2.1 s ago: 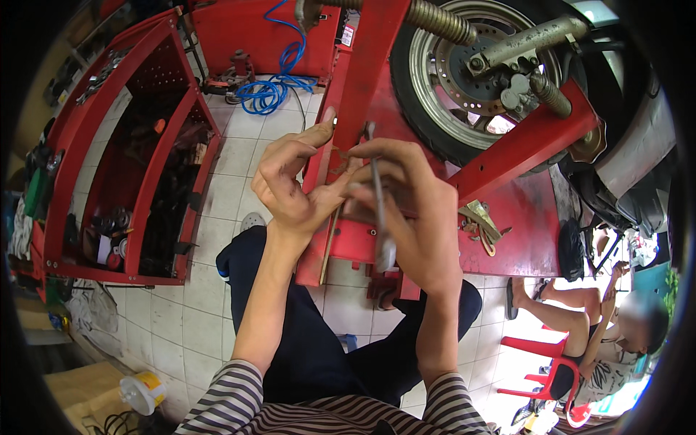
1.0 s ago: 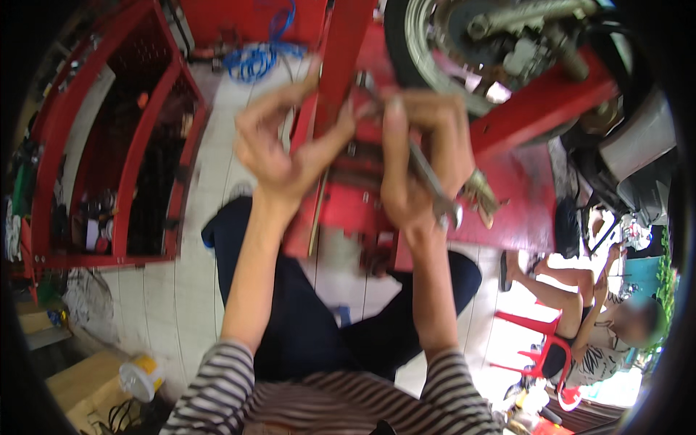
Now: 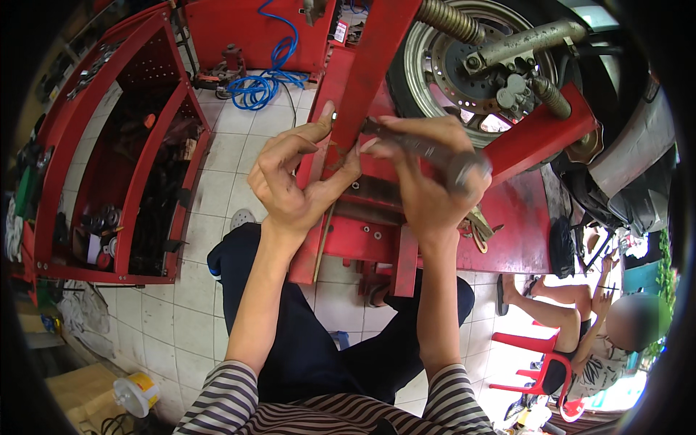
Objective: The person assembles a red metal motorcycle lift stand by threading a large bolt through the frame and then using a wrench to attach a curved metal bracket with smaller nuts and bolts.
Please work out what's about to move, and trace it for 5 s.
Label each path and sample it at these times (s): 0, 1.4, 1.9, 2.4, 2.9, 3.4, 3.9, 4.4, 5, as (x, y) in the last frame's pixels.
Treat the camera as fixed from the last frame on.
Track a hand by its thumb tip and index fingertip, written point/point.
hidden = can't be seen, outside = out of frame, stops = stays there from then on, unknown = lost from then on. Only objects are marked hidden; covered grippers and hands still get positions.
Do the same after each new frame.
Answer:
steel combination wrench: (424, 147) (399, 128) (391, 114) (414, 128) (491, 264) (502, 203) (495, 225) (505, 214) (511, 218)
left hand: (356, 147)/(306, 137) (355, 146)/(308, 137) (354, 147)/(308, 137) (356, 148)/(306, 137) (281, 130)/(264, 124) (242, 117)/(267, 124) (247, 117)/(266, 117) (247, 116)/(265, 119) (256, 117)/(273, 126)
right hand: (384, 141)/(397, 122) (372, 133)/(377, 121) (371, 124)/(377, 114) (391, 124)/(383, 122) (482, 264)/(460, 239) (497, 204)/(497, 203) (486, 228)/(492, 219) (495, 212)/(495, 213) (506, 213)/(507, 212)

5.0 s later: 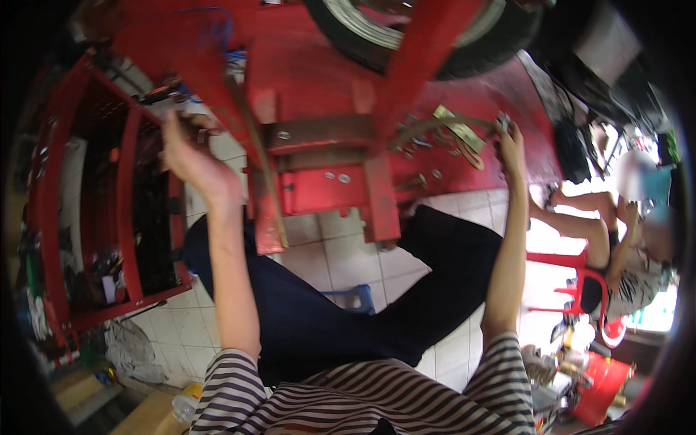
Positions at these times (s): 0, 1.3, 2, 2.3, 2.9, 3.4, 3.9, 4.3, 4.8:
steel combination wrench: (503, 125) (517, 114) (435, 146) (443, 144) (468, 100) (467, 100) (471, 99) (471, 102) (477, 106)
curved metal bracket: (440, 123) (408, 123) stops
long steel bolt: hidden hidden hidden hidden (443, 95) (441, 78) (444, 72) hidden hidden
left hand: (168, 115)/(188, 113) (176, 117)/(197, 118) (340, 184)/(328, 192) (356, 175)/(345, 188) (377, 133)/(360, 138) (379, 129)/(361, 118) (380, 128)/(363, 122) stops
right hand: (496, 120)/(497, 119) (507, 110)/(507, 109) (437, 151)/(437, 136) (440, 149)/(441, 135) (449, 97)/(448, 96) (443, 75)/(429, 73) (445, 72)/(435, 63) (441, 65)/(431, 54) (441, 68)/(426, 62)

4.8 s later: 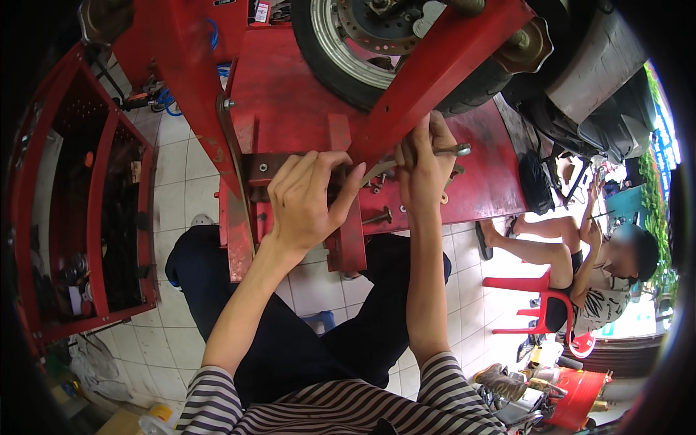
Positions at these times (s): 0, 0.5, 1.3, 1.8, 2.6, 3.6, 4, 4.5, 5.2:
steel combination wrench: (449, 151) (453, 151) (432, 201) (465, 169) (481, 160) (556, 221) (504, 249) (457, 185) (448, 204)
curved metal bracket: (381, 169) (381, 169) (381, 169) (409, 157) (422, 164) (502, 195) (441, 215) (337, 203) (334, 208)
left hand: (356, 166)/(345, 163) (356, 162)/(346, 160) (349, 163)/(332, 149) (364, 190)/(352, 177) (356, 188)/(348, 181) (392, 214)/(392, 204) (428, 234)/(422, 194) (343, 144)/(353, 166) (357, 146)/(359, 171)
right hand: (419, 114)/(406, 106) (421, 112)/(414, 107) (429, 143)/(409, 125) (452, 162)/(461, 159) (471, 149)/(471, 150) (559, 198)/(550, 174) (449, 224)/(459, 178) (461, 141)/(440, 121) (451, 148)/(429, 134)

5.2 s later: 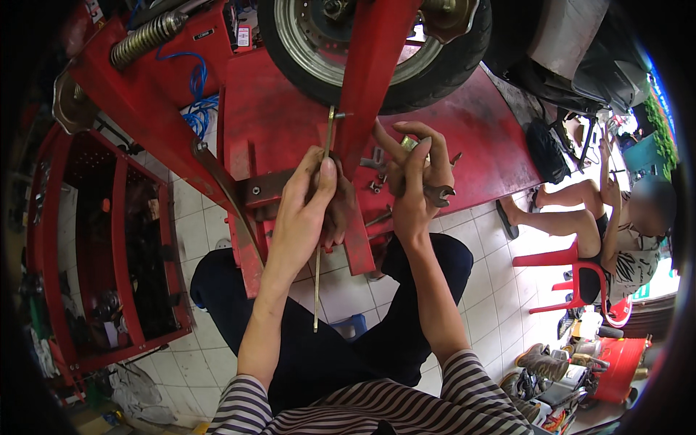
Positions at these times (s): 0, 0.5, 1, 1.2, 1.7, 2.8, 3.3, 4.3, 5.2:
steel combination wrench: (434, 194) (440, 186) (438, 192) (436, 189) (435, 195) (427, 191) (419, 197) (430, 176) (430, 178)
curved metal bracket: (321, 217) (328, 215) (343, 227) (340, 220) (351, 225) (356, 226) (355, 223) (349, 225) (341, 198)
left hand: (329, 155)/(340, 178) (335, 157)/(342, 163) (347, 164)/(342, 165) (346, 161)/(345, 167) (354, 162)/(360, 172) (338, 156)/(366, 200) (340, 154)/(368, 196) (353, 169)/(347, 204) (354, 174)/(333, 185)
right hand: (424, 135)/(402, 126) (427, 132)/(405, 129) (425, 135)/(405, 136) (425, 135)/(405, 137) (420, 138)/(403, 147) (416, 201)/(414, 183) (418, 201)/(412, 184) (408, 167)/(412, 157) (407, 166)/(409, 157)

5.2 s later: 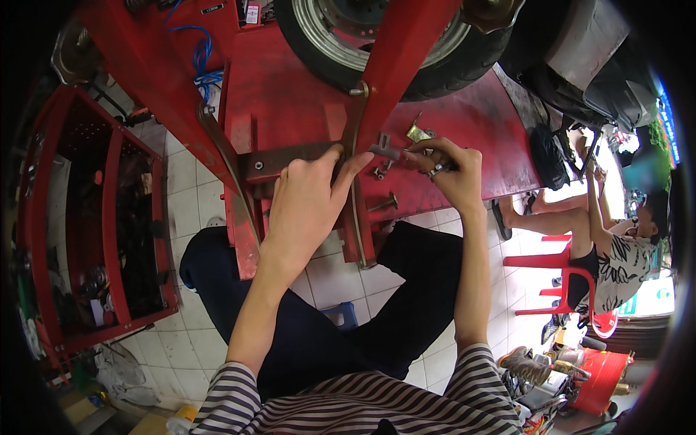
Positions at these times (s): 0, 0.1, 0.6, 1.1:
steel combination wrench: (437, 169) (439, 168) (428, 225) (433, 203)
curved metal bracket: (349, 179) (349, 177) (351, 131) (351, 131)
small steel nut: (403, 156) (404, 153) (401, 171) (331, 107)
left hand: (365, 155)/(339, 166) (366, 156)/(343, 167) (391, 177)/(392, 157) (331, 116)/(328, 97)
right hand: (415, 154)/(418, 146) (414, 154)/(418, 145) (389, 178)/(410, 182) (403, 145)/(432, 130)

